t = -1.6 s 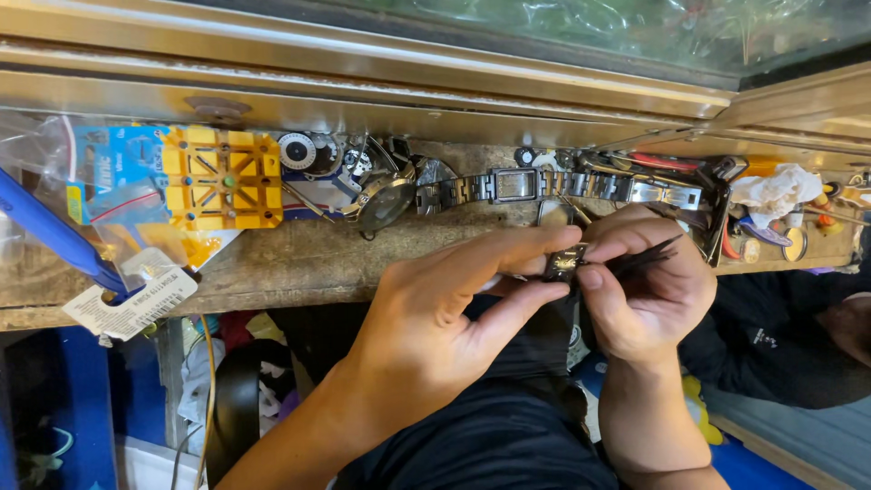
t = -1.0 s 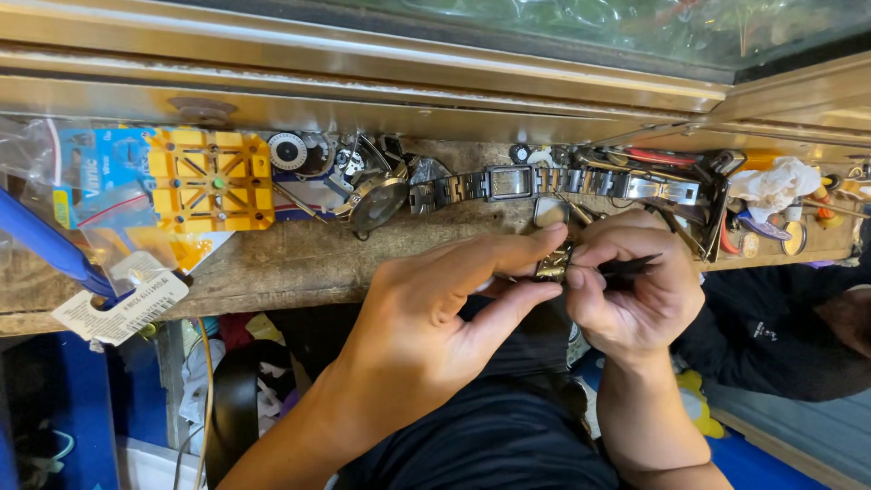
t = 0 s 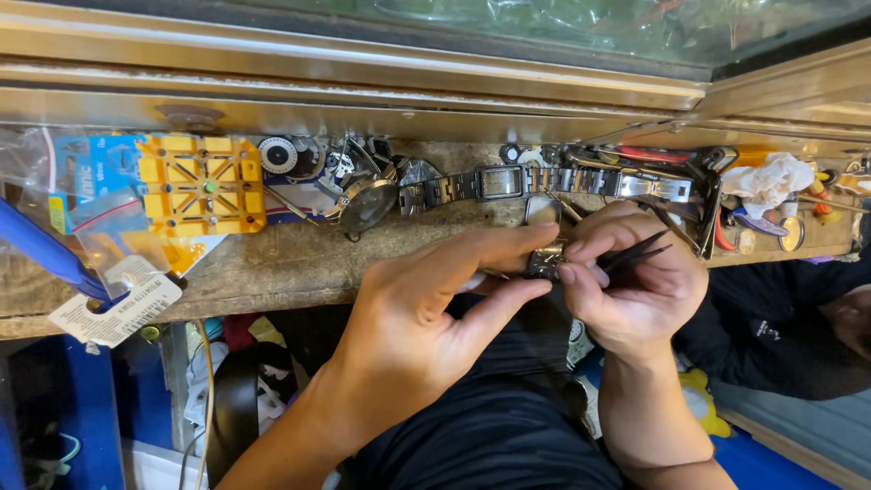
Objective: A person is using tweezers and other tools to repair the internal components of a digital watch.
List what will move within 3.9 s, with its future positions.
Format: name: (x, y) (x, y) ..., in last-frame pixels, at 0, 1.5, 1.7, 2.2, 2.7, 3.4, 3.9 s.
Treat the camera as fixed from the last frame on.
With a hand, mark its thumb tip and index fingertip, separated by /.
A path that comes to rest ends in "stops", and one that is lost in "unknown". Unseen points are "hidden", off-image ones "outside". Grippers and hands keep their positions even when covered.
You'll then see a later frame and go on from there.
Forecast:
black tweezers: (630, 255) (621, 260) (619, 262) (627, 262) (617, 264) (617, 267) (628, 261)
left hand: (545, 297)/(546, 232) (546, 301)/(545, 251) stops
right hand: (563, 259)/(583, 254) (579, 264)/(582, 253) (583, 264)/(580, 257) (578, 269)/(586, 252) (585, 264)/(582, 262) (584, 266)/(580, 264) (577, 266)/(582, 255)

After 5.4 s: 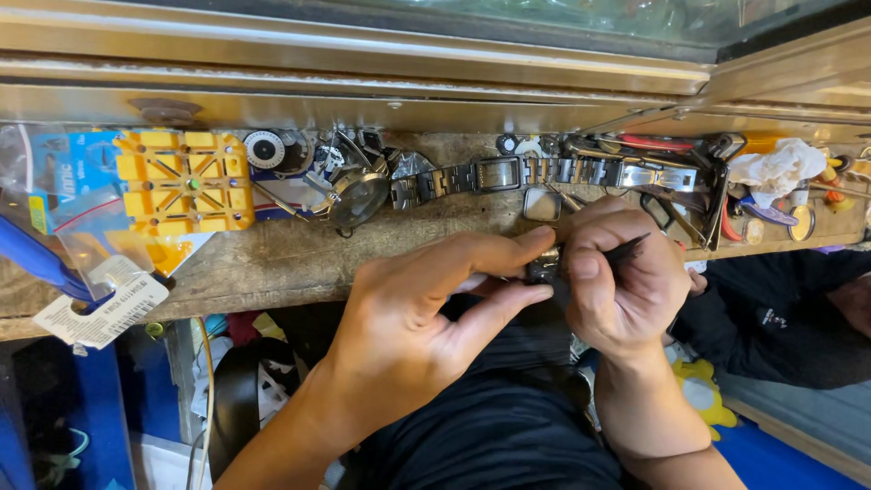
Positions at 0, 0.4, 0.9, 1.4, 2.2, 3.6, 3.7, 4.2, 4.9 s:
watch movement with black rectangular dial: (543, 265) (544, 264) (542, 264) (542, 265) (541, 262) (481, 260) (480, 260) (480, 257) (486, 249)
black tweezers: (622, 252) (623, 255) (622, 254) (640, 251) (636, 238) (619, 223) (607, 233) (539, 260) (526, 266)
left hand: (542, 302)/(534, 259) (543, 301)/(537, 255) (543, 301)/(535, 258) (542, 301)/(535, 258) (542, 299)/(536, 252) (494, 284)/(474, 246) (494, 287)/(473, 245) (495, 276)/(473, 243) (482, 264)/(476, 233)
right hand: (586, 251)/(580, 256) (580, 258)/(581, 249) (579, 258)/(580, 252) (572, 263)/(575, 247) (587, 268)/(574, 241) (615, 235)/(625, 197) (595, 234)/(615, 192) (548, 271)/(561, 264) (530, 274)/(528, 259)

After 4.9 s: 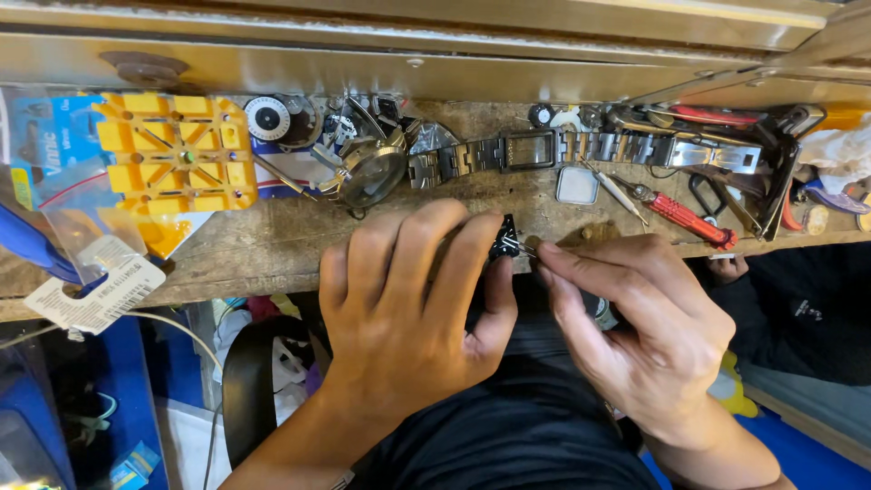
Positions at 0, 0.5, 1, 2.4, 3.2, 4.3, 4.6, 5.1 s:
black tweezers: (547, 257) (548, 256) (550, 251) (709, 222) hidden (677, 277) (703, 300) (634, 284)
thin silver screwdriver: (621, 196) (621, 196) (621, 196) (669, 185) (612, 261) (618, 238) (652, 247) (569, 250)
left hand: (498, 255)/(493, 220) (500, 252)/(494, 222) (505, 256)/(503, 240) (511, 254)/(494, 254) (511, 273)/(497, 253) (514, 269)/(501, 245) stops
right hand: (551, 266)/(550, 250) (550, 268)/(547, 254) (550, 264)/(559, 251) (653, 187)/(675, 181) (634, 272)/(608, 246) (627, 245)/(607, 232) (650, 258)/(659, 225) (564, 250)/(568, 240)

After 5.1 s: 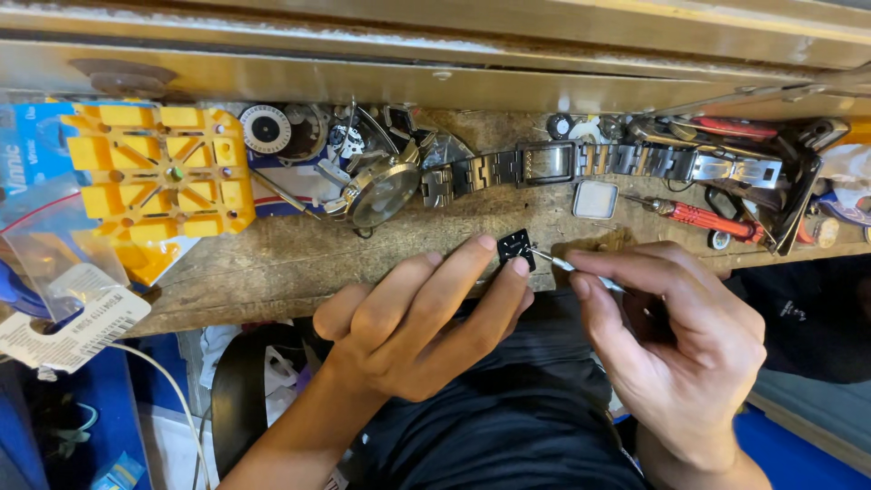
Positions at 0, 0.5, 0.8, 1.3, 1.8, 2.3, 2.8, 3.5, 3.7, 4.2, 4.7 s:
thin silver screwdriver: (585, 274) (586, 273) (585, 273) (583, 271) (582, 266) (582, 262) (574, 264) (575, 265) (594, 263) (633, 202) (627, 210)
left hand: (529, 289)/(522, 273) (531, 289)/(522, 269) (527, 291)/(520, 269) (527, 292)/(519, 269) (525, 293)/(520, 268) (523, 295)/(517, 268) (523, 289)/(517, 266) (528, 285)/(515, 266) (529, 288)/(516, 267) (527, 289)/(517, 238) (528, 279)/(512, 251)
right hand: (578, 271)/(583, 261) (573, 270)/(579, 258) (571, 271)/(579, 260) (570, 268)/(576, 259) (570, 265)/(574, 255) (570, 263)/(573, 252) (567, 269)/(569, 253) (571, 265)/(570, 254) (584, 261)/(594, 248) (641, 205)/(646, 193) (631, 212)/(649, 193)

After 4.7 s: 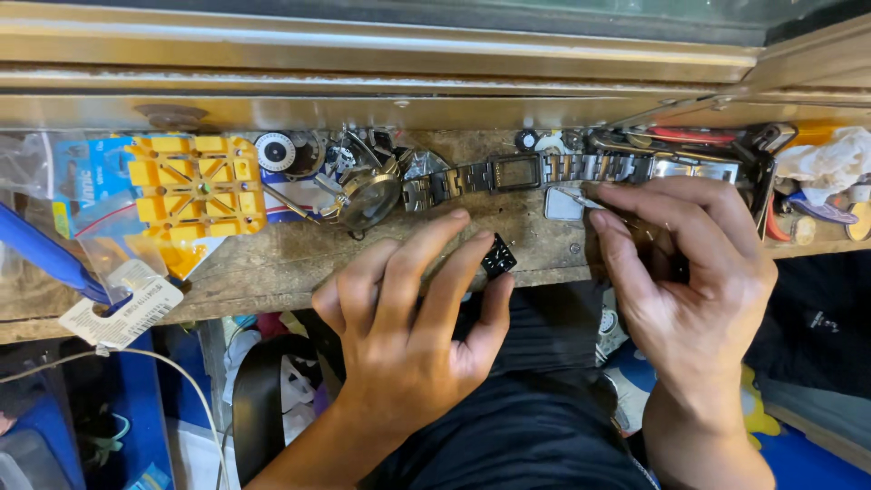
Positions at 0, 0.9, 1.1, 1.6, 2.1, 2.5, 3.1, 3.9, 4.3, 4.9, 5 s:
watch movement with black rectangular dial: (497, 256) (556, 271) (564, 251) (550, 232) (529, 230) (531, 229) (531, 230) (550, 236) (573, 241) (552, 231) (560, 231)
black tweezers: hidden (648, 279) (673, 265) (682, 230) (660, 225) (664, 223) (683, 227) (685, 227) (672, 227) (645, 223) (659, 226)
left hand: (504, 268)/(487, 243) (552, 294)/(535, 243) (544, 264)/(538, 209) (504, 248)/(500, 182) (472, 244)/(465, 178) (472, 244)/(465, 179) (466, 245)/(456, 174) (491, 248)/(489, 188) (549, 259)/(563, 206) stops
right hand: (600, 209)/(614, 191) (586, 263)/(592, 252) (623, 259)/(618, 238) (629, 251)/(634, 225) (620, 259)/(627, 229) (625, 259)/(633, 227) (652, 261)/(640, 245) (651, 262)/(635, 243) (612, 249)/(604, 243) (581, 230)/(573, 222) (601, 230)/(578, 222)

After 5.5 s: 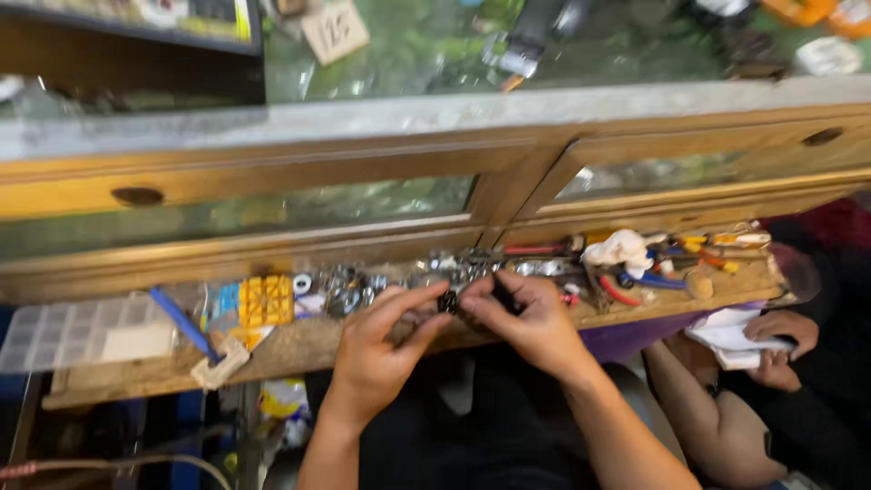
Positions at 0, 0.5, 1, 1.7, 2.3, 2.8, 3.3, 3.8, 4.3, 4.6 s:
left hand: (445, 320)/(444, 287) (446, 319)/(440, 290) (450, 322)/(442, 286) (448, 321)/(440, 288) (448, 320)/(440, 288) (430, 330)/(421, 291) (420, 333)/(410, 294) stops
right hand: (464, 302)/(465, 306) (463, 310)/(468, 302) (468, 302)/(475, 310) (466, 300)/(469, 304) (465, 297)/(467, 297) (478, 299)/(475, 295) stops

